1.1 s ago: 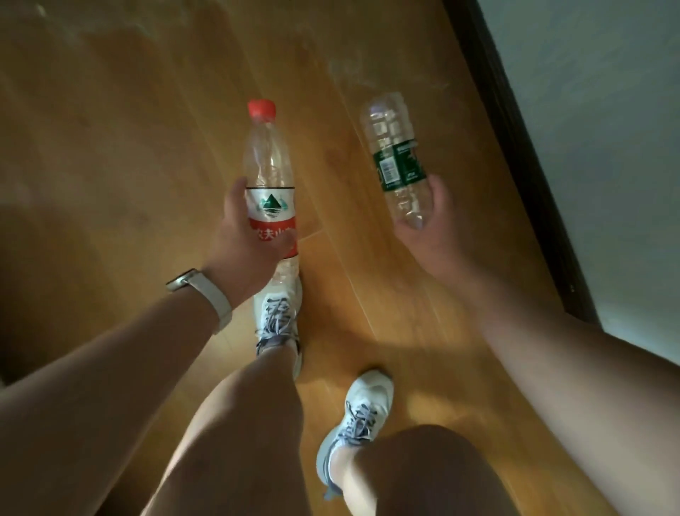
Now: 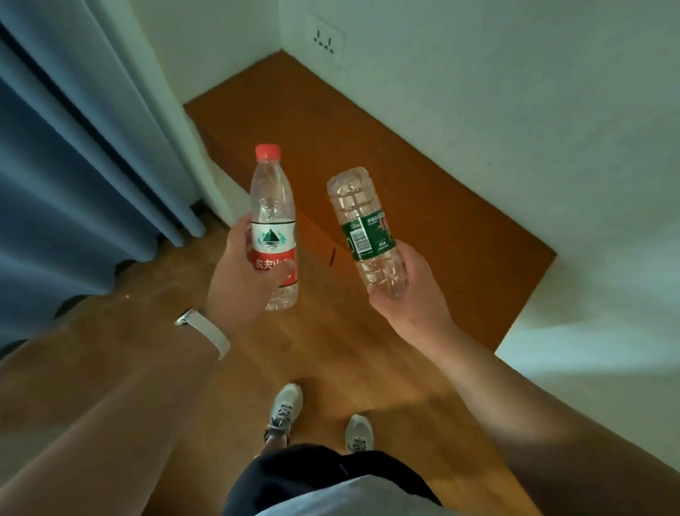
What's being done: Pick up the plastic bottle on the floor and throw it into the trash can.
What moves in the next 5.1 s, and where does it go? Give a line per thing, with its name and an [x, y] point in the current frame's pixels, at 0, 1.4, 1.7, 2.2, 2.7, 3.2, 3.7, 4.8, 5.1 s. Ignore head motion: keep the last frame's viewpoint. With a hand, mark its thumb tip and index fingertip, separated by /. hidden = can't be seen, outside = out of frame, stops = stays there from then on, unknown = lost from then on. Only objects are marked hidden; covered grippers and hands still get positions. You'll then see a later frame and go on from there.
clear plastic bottle with red cap and red-white label: [273, 229] outside outside hidden outside outside hidden hidden hidden
clear plastic bottle with green label: [368, 235] outside outside hidden hidden hidden hidden hidden hidden
left hand: [293, 263]/[259, 215] outside outside unknown
right hand: [367, 288]/[383, 242] outside outside unknown

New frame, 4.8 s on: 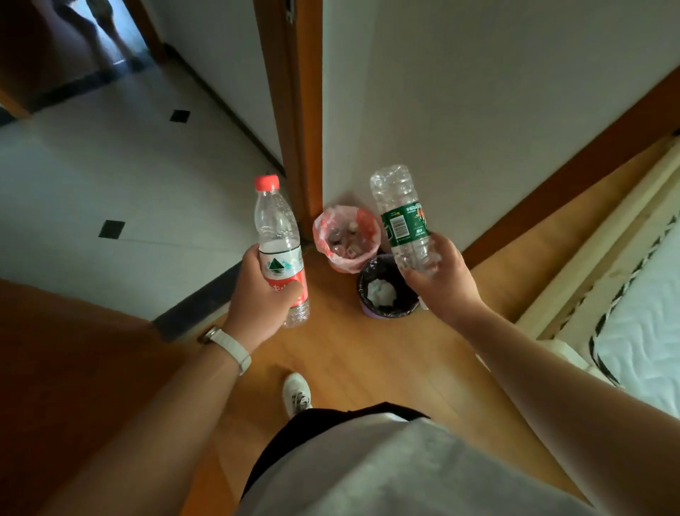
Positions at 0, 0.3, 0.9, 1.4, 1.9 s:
clear plastic bottle with red cap and red-white label: [280, 253] [291, 196] [339, 177] [344, 209] [353, 217]
clear plastic bottle with green label: [405, 225] [403, 192] [394, 181] [369, 209] [363, 226]
left hand: [302, 285]/[275, 243] [308, 224]/[287, 190] [349, 192]/[338, 173] [351, 221]/[343, 208] [353, 229]/[348, 218]
right hand: [404, 270]/[426, 232] [395, 230]/[423, 201] [391, 203]/[404, 185] [363, 225]/[376, 217] [360, 234]/[368, 225]

